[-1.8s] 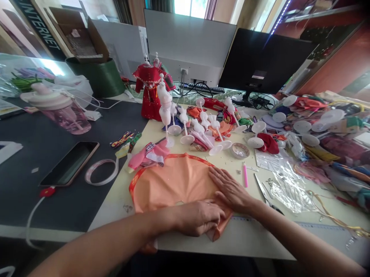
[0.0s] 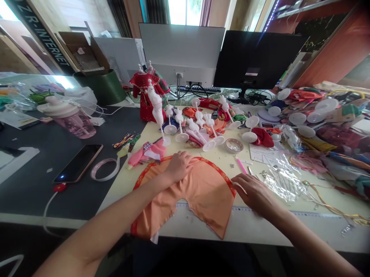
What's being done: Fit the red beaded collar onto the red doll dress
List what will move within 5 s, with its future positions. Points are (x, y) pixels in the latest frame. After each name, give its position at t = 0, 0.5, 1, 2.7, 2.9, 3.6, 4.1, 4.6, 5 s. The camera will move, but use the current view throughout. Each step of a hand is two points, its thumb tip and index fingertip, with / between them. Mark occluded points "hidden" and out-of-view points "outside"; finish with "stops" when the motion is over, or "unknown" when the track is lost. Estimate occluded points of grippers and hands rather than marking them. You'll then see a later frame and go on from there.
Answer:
left hand: (192, 164)/(192, 162) (197, 171)/(202, 167) (225, 206)/(229, 188) (185, 176)/(183, 168) (185, 176)/(183, 167) (193, 178)/(195, 166) (157, 163)/(161, 163) (180, 211)/(183, 195) (178, 207)/(181, 198)
right hand: (234, 184)/(231, 183) (232, 185)/(232, 189) (244, 182)/(243, 188) (185, 156)/(187, 161) (186, 156)/(186, 159) (224, 155)/(222, 154) (204, 166)/(200, 167) (187, 168)/(186, 172) (183, 179)/(184, 184)

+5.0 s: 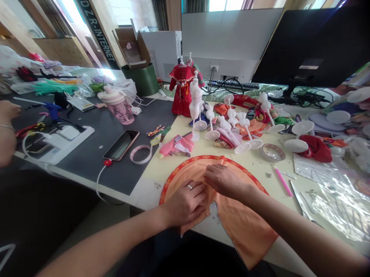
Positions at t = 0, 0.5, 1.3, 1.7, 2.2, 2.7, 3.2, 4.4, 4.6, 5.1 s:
orange fabric skirt with red trim: (216, 191) (216, 191) (216, 191) (216, 190) (218, 191) (214, 194) (206, 198) (198, 192) stops
left hand: (205, 205)/(209, 197) (205, 206)/(210, 196) (204, 202)/(206, 184) (204, 201)/(205, 187) (205, 200)/(209, 190) (233, 224)/(232, 226) (182, 198)/(190, 202) (206, 171)/(210, 167) (213, 185)/(212, 167) (212, 185)/(212, 167)
right hand: (211, 178)/(212, 183) (208, 178)/(210, 180) (209, 176)/(210, 181) (218, 168)/(217, 170) (266, 166)/(262, 166) (268, 166)/(262, 165) (261, 167)/(259, 169) (227, 179)/(220, 177) (215, 170)/(210, 168) (226, 167)/(224, 169)

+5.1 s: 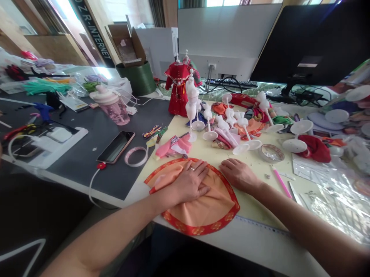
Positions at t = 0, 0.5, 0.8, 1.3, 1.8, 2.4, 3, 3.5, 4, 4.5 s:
left hand: (210, 188)/(210, 169) (211, 190)/(215, 173) (212, 192)/(215, 177) (213, 193)/(215, 178) (220, 200)/(222, 178) (220, 200)/(225, 183) (220, 202)/(224, 184) (220, 201)/(225, 185) (220, 201)/(227, 184) (224, 199)/(228, 183)
right hand: (224, 169)/(222, 171) (218, 173)/(218, 176) (222, 174)/(224, 177) (221, 175)/(223, 177) (226, 173)/(228, 177) (222, 174)/(224, 179) (224, 174)/(225, 177) (229, 174)/(225, 176) (226, 176)/(226, 182) (247, 177)/(251, 181)

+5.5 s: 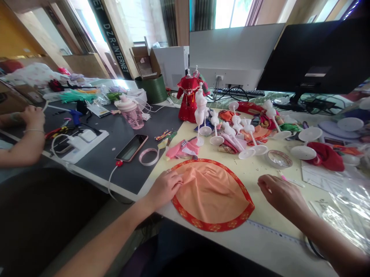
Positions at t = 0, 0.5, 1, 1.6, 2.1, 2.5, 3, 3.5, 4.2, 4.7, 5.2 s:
orange fabric skirt with red trim: (209, 194) (213, 201) (213, 210) (208, 185) (213, 192) (215, 195) (223, 192) (225, 191) (237, 187) stops
left hand: (179, 181)/(181, 183) (178, 191)/(182, 193) (174, 171)/(181, 159) (173, 162)/(179, 147) (168, 176)/(170, 160) (170, 177)/(177, 169) (175, 183)/(178, 185) (190, 170)/(193, 170) (224, 196)/(232, 187) (226, 197)/(234, 186) (224, 193)/(235, 184)
right hand: (261, 182)/(260, 183) (228, 183)/(221, 182) (245, 187)/(233, 179) (224, 172)/(219, 161) (261, 213)/(253, 222) (248, 215)/(245, 225) (240, 213)/(233, 213) (236, 206)/(229, 197) (214, 211)/(211, 213) (215, 213)/(213, 220) (206, 207)/(212, 214)

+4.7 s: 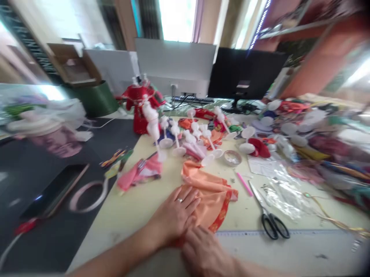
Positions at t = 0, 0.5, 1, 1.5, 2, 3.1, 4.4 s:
orange fabric skirt with red trim: (203, 196) (203, 196) (203, 196) (203, 196) (203, 196) (197, 202) (170, 219)
left hand: (196, 216)/(201, 199) (193, 211)/(202, 197) (194, 212)/(200, 197) (185, 210)/(192, 193) (189, 223)/(194, 202) (180, 231)/(188, 206) (192, 165)/(191, 167)
right hand: (185, 246)/(185, 254) (178, 235)/(186, 239) (194, 249)/(189, 249) (189, 250)/(185, 254) (191, 248)/(188, 255) (235, 219)/(235, 227) (208, 214)/(208, 222)

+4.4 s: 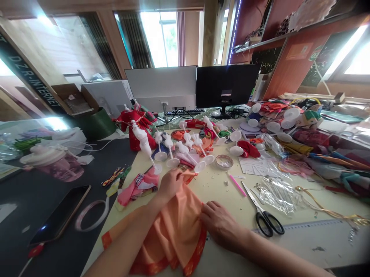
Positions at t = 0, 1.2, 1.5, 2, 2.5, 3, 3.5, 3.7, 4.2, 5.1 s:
orange fabric skirt with red trim: (168, 229) (167, 229) (163, 231) (177, 205) (180, 198) (165, 221) (163, 226) (161, 230) (162, 231) (168, 215)
left hand: (184, 174)/(184, 176) (196, 201)/(197, 197) (198, 212)/(201, 204) (199, 209)/(202, 204) (195, 213)/(200, 210) (195, 209)/(200, 197) (194, 210)/(199, 199) (194, 210)/(198, 201) (195, 211)/(199, 202) (172, 170)/(172, 167)
right hand: (203, 220)/(204, 227) (203, 200)/(204, 205) (207, 193)/(206, 197) (202, 193)/(203, 194) (217, 179)/(215, 181) (201, 191)/(201, 196) (202, 190)/(201, 192) (203, 191)/(201, 192) (211, 183)/(209, 186) (200, 188)/(196, 190)

